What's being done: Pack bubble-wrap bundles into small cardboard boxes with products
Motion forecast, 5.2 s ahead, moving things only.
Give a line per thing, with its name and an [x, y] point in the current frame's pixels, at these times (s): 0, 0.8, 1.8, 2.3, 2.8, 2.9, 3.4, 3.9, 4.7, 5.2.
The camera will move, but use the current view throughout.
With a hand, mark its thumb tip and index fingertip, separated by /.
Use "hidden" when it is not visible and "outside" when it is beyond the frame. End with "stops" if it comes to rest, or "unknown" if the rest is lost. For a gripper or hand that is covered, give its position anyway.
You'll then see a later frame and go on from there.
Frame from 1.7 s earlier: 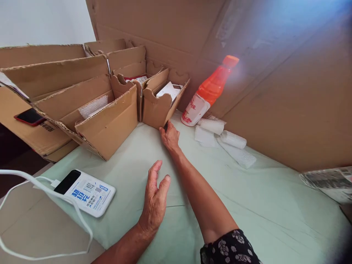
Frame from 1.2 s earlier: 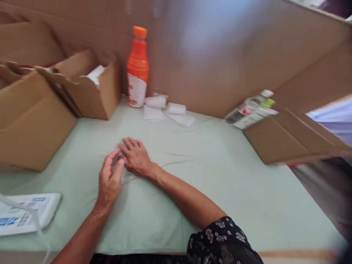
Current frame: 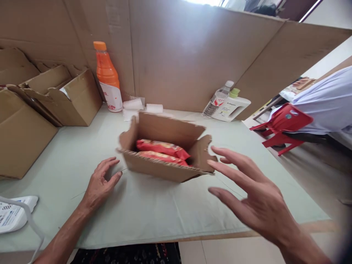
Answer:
small cardboard box with red snack packs: [165, 150] [129, 125] [124, 126] [123, 125] [122, 124] [121, 123] [123, 125] [139, 119] stops
long bubble-wrap strip: [155, 109] hidden hidden hidden [167, 118] [166, 117] [194, 135] [192, 146] [185, 152] [190, 147]
small folded bubble-wrap piece: [161, 117] [161, 117] [161, 117] [170, 138] [172, 143] [172, 143] [172, 143] [172, 143] hidden hidden
left hand: [119, 171]/[118, 164] [117, 148]/[111, 146] [114, 149]/[109, 146] [111, 150]/[106, 145] [111, 149]/[107, 145] [111, 149]/[107, 145] [112, 150]/[108, 145] [120, 150]/[116, 141] [120, 148]/[113, 139] [122, 156]/[114, 144]
right hand: [217, 179]/[209, 163] [160, 148]/[156, 136] [192, 159]/[185, 156] [166, 149]/[165, 145] [167, 122]/[166, 119] [167, 118]/[165, 117] [204, 133]/[205, 133] [192, 142]/[193, 137] unknown

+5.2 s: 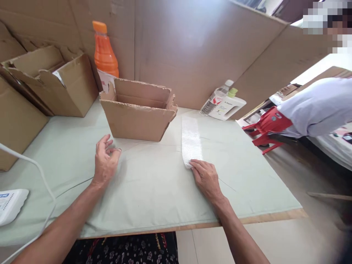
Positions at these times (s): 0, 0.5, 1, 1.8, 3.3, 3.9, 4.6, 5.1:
small cardboard box with red snack packs: [139, 111] [139, 111] [139, 111] [139, 111] [139, 111] [142, 113] [141, 144] [140, 137]
long bubble-wrap strip: [191, 142] [174, 176] [175, 170] [166, 185] [169, 183] [182, 180] [142, 131] [16, 107]
left hand: [121, 149]/[113, 136] [161, 197]/[167, 183] [155, 190]/[161, 174] [156, 202]/[164, 187] [165, 191]/[161, 169] [129, 125]/[136, 126] [116, 168]/[130, 168] [99, 161]/[79, 136]
right hand: [193, 168]/[187, 165] [180, 198]/[176, 186] [177, 203]/[169, 197] [175, 205]/[169, 198] [167, 194]/[169, 186] [183, 184]/[180, 179] [147, 130]/[150, 135] [200, 136]/[201, 130]

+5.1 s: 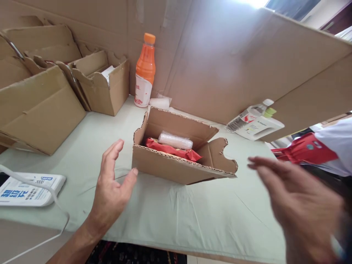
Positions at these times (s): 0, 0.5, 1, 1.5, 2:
small cardboard box with red snack packs: [179, 150] [212, 156] [97, 124] [75, 111] [84, 111]
left hand: [135, 167]/[123, 140] [169, 173]/[163, 148] [100, 169]/[68, 151] [91, 155]/[63, 141] [88, 156]/[66, 141]

